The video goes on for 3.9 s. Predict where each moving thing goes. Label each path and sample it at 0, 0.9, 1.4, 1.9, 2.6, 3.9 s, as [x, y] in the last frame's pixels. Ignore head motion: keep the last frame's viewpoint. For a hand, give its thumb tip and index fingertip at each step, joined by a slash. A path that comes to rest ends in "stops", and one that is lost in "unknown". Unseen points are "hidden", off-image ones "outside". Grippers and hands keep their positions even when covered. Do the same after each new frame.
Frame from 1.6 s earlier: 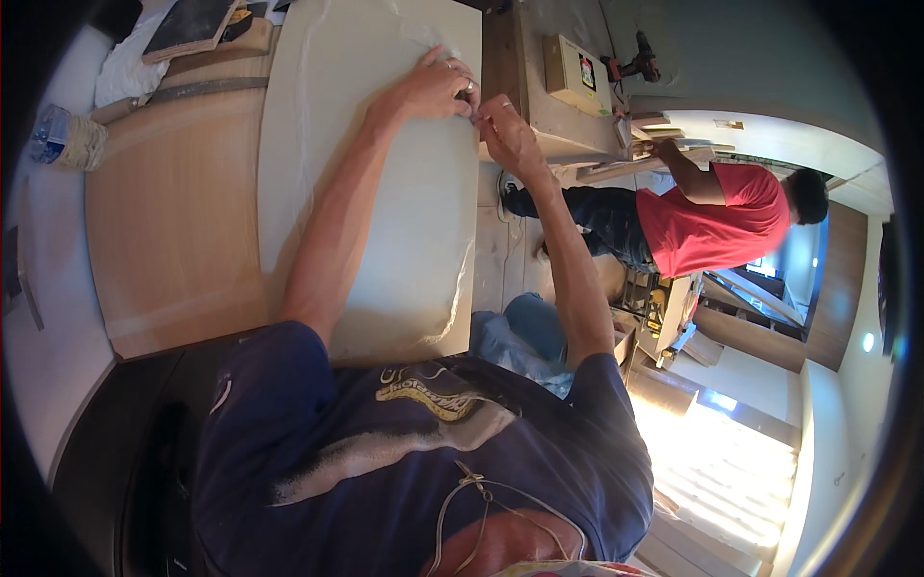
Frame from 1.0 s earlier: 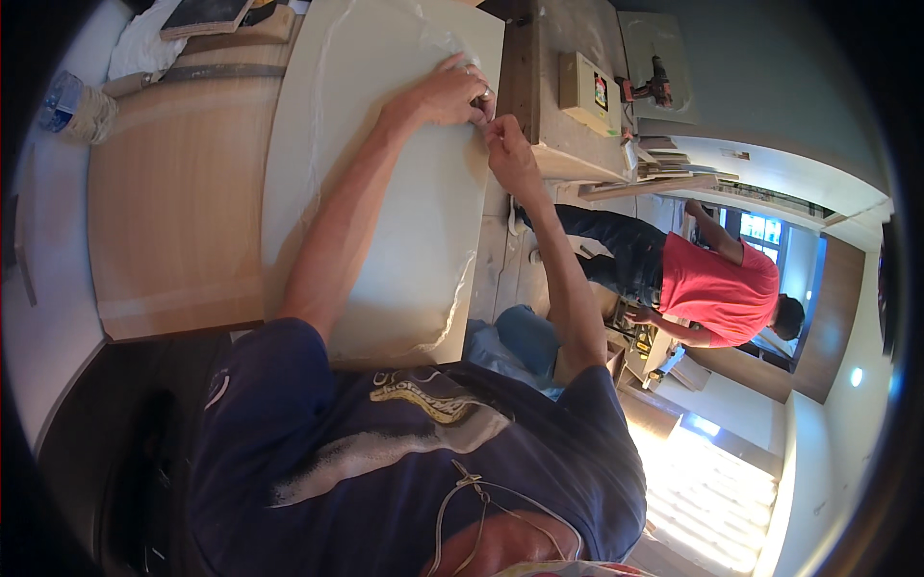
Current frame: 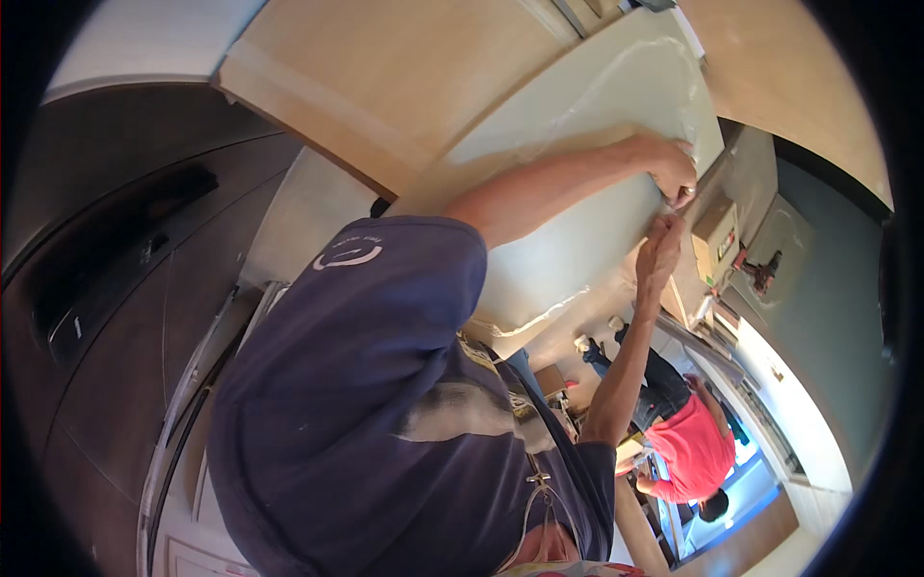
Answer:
left hand: [665, 203]/[672, 210] [654, 206]/[658, 206] [650, 198]/[655, 202] [647, 205]/[651, 203] [646, 203]/[650, 202] [651, 208]/[655, 204]
right hand: [659, 219]/[661, 216] [654, 233]/[656, 224] [649, 223]/[654, 222] [658, 223]/[662, 222] [651, 234]/[654, 224] [666, 245]/[665, 242]

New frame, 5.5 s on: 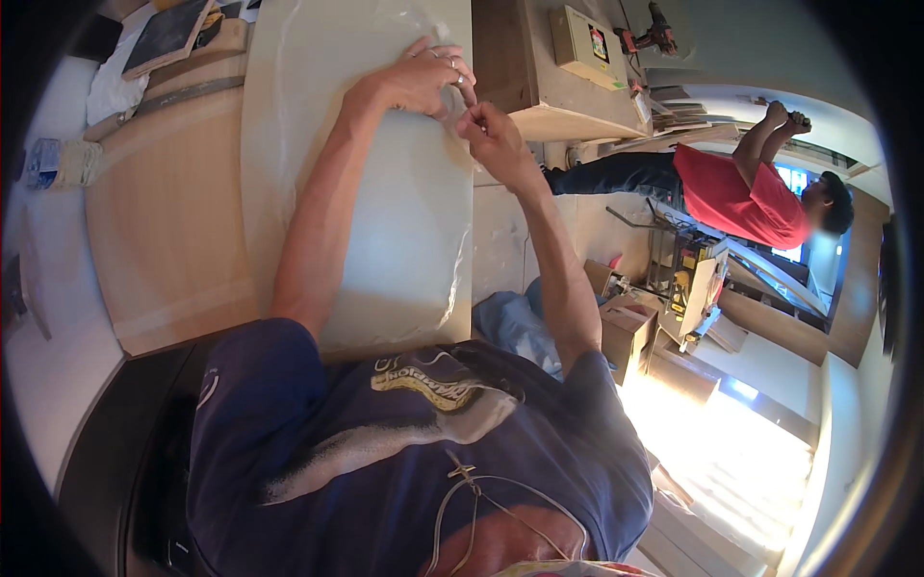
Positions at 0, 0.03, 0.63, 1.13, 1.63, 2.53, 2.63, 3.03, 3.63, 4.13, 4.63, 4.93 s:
clear protective plastic film: [404, 151] [404, 154] [395, 170] [397, 178] [398, 185] [393, 191] [394, 191] [399, 197] [395, 197] [398, 195] [395, 197] [402, 203]
left hand: [437, 115]/[456, 106] [437, 120]/[454, 112] [448, 128]/[441, 125] [444, 131]/[446, 133] [446, 144]/[452, 140] [444, 150]/[451, 156] [446, 152]/[454, 156] [447, 154]/[461, 158] [446, 162]/[448, 169] [450, 161]/[448, 166] [452, 161]/[450, 167] [468, 156]/[478, 140]
right hand: [460, 124]/[465, 123] [460, 123]/[464, 123] [466, 153]/[474, 146] [472, 154]/[467, 148] [467, 167]/[476, 162] [472, 182]/[477, 175] [473, 180]/[477, 175] [474, 185]/[477, 178] [475, 202]/[477, 188] [475, 199]/[475, 195] [494, 202]/[497, 185] [478, 218]/[478, 211]

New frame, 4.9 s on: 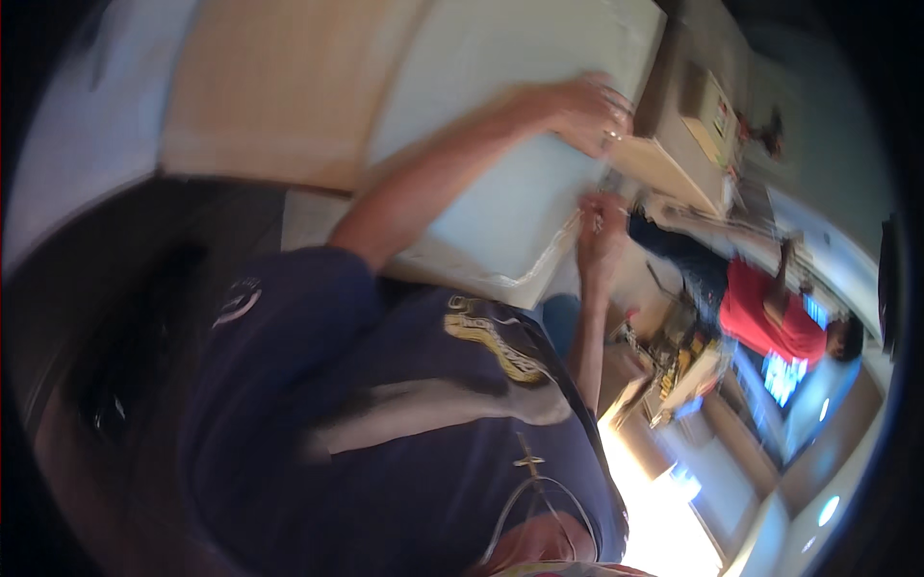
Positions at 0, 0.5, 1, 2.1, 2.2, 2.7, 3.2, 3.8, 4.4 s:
clear protective plastic film: [527, 159] [538, 107] [534, 112] [514, 113] [514, 113] [533, 103] [545, 95] stops
left hand: [606, 149]/[617, 141] [606, 153]/[614, 155] [604, 149]/[612, 148] [578, 74]/[583, 61] [575, 49]/[581, 37] [581, 9]/[588, 2] [590, 13]/[598, 11] [590, 18]/[599, 16] [595, 20]/[600, 19]
right hand: [587, 206]/[589, 200] [601, 191]/[605, 194] [581, 182]/[585, 179] [597, 258]/[570, 265] [600, 227]/[573, 234] [617, 95]/[632, 98] [607, 82]/[634, 87] [611, 92]/[617, 97] [613, 59]/[615, 65]

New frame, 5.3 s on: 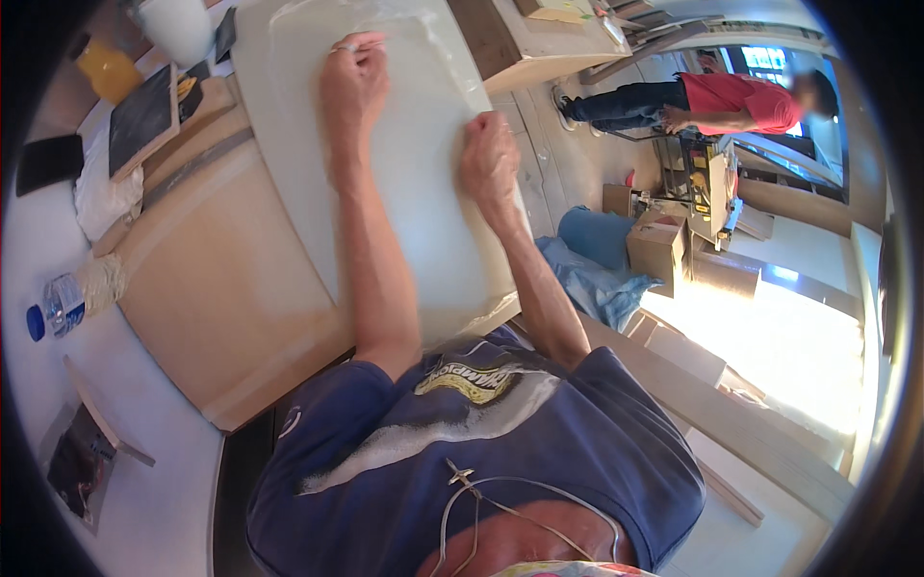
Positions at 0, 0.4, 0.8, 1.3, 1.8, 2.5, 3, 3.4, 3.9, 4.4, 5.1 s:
dark brown door with black lock: [240, 505] [240, 505] [240, 505] [240, 505] [240, 505] [240, 505] outside [552, 562] [607, 537] [598, 533] [565, 461]
clear protective plastic film: [411, 151] [401, 184] stops
left hand: [381, 47]/[382, 37] [377, 40]/[368, 33] [365, 147]/[344, 127] [382, 358]/[371, 350] [354, 546]/[348, 548] outside outside [500, 571]/[462, 563] [593, 501]/[574, 497] [625, 461]/[605, 472] [656, 445]/[636, 462]
right hand: [474, 126]/[478, 121] [454, 240]/[461, 218] [480, 199]/[474, 216] [387, 364]/[388, 364] [311, 469]/[316, 465] [298, 496]/[313, 496] [309, 483]/[323, 479] [450, 442]/[455, 440] [581, 387]/[583, 368] [544, 301]/[552, 292] [500, 214]/[480, 224]

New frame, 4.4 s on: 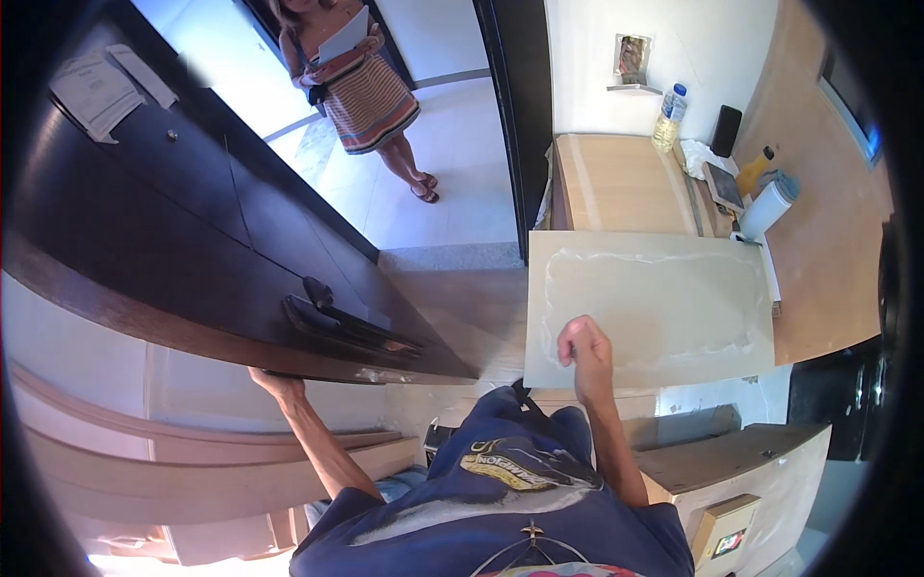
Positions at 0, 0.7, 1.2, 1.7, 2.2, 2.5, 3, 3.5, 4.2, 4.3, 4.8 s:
dark brown door with black lock: [238, 238] [334, 306] [199, 332] stops
left hand: [245, 351]/[254, 327] [230, 388]/[227, 361] [324, 404]/[326, 386] [572, 357]/[570, 345] [568, 337]/[565, 335] [580, 347]/[577, 339] [565, 344]/[563, 340] [528, 359]/[515, 349] [527, 362]/[513, 356] [527, 361]/[512, 354] [549, 351]/[536, 331]
right hand: [576, 323]/[568, 342] [610, 362]/[613, 339] [592, 351]/[594, 346] [621, 373]/[623, 354] [618, 340]/[621, 336] [600, 354]/[604, 341] [594, 340]/[601, 334] [545, 358]/[543, 343] [572, 324]/[577, 320] [583, 330]/[588, 322] [602, 346]/[611, 343]

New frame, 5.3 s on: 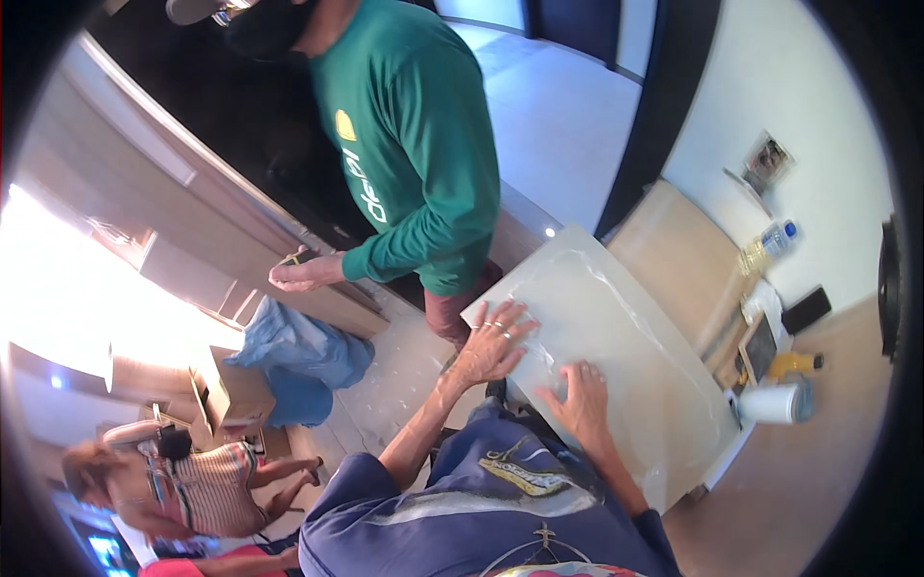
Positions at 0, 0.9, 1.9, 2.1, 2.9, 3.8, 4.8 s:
dark brown door with black lock: [245, 115] [245, 115] [245, 115] [245, 115] [415, 129] [428, 144] [467, 270]
clear protective plastic film: [606, 353] [606, 353] [603, 360] [606, 372] [646, 387] [609, 414] [622, 406]
left hand: [519, 347]/[531, 319] [532, 364]/[530, 355] [557, 383]/[556, 373] [504, 266]/[503, 250] [280, 200]/[265, 206] [343, 162]/[312, 151] [567, 325]/[594, 299]
right hand: [549, 382]/[561, 380] [552, 413]/[569, 406] [592, 431]/[600, 434] [600, 434]/[606, 438] [666, 448]/[660, 459] [627, 496]/[624, 497] [604, 467]/[594, 461]

